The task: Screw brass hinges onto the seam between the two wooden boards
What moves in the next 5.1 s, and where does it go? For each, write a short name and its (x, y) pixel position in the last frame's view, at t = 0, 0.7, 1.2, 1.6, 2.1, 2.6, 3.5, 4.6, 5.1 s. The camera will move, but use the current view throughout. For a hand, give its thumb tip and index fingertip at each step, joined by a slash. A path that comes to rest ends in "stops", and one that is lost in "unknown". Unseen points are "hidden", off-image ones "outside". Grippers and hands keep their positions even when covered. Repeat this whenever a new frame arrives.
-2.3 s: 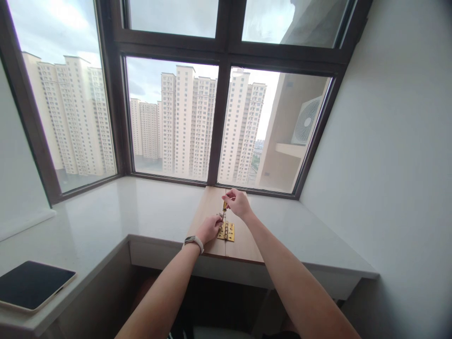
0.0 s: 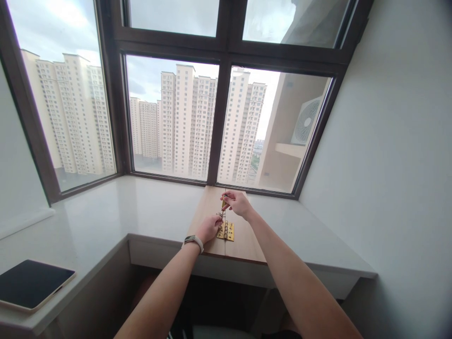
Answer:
yellow and black screwdriver: (224, 207) (224, 207) (225, 207) (224, 207) (223, 207) (232, 207) (229, 213) (237, 218) (235, 223)
left hand: (222, 222)/(223, 226) (222, 222)/(223, 226) (222, 223)/(223, 225) (222, 222)/(223, 226) (220, 224)/(223, 224) (215, 221)/(220, 218) (216, 222)/(221, 219) (232, 244)/(230, 219) (233, 243)/(230, 220)
right hand: (223, 198)/(222, 197) (222, 199)/(221, 197) (222, 198)/(228, 199) (222, 199)/(223, 197) (221, 197)/(225, 198) (229, 209)/(230, 209) (227, 218)/(227, 217) (234, 221)/(232, 221) (234, 227)/(230, 226)

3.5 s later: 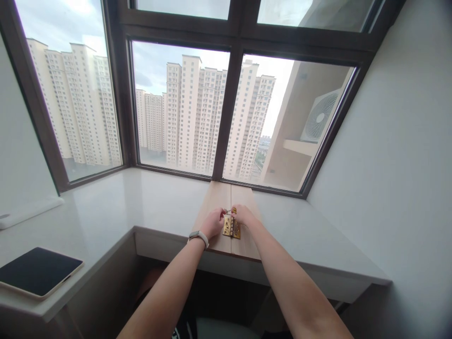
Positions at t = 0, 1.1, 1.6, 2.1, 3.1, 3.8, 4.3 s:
yellow and black screwdriver: (234, 210) (243, 216) (242, 221) (241, 222) (248, 206) stops
left hand: (222, 218)/(227, 215) (238, 241)/(237, 216) (239, 241)/(237, 218) (239, 236)/(237, 218) (240, 241)/(236, 217) stops
right hand: (233, 215)/(233, 214) (240, 218)/(238, 219) (240, 224)/(236, 223) (240, 224)/(237, 224) (254, 191)/(250, 197) (248, 190)/(245, 197) (248, 190)/(245, 197)

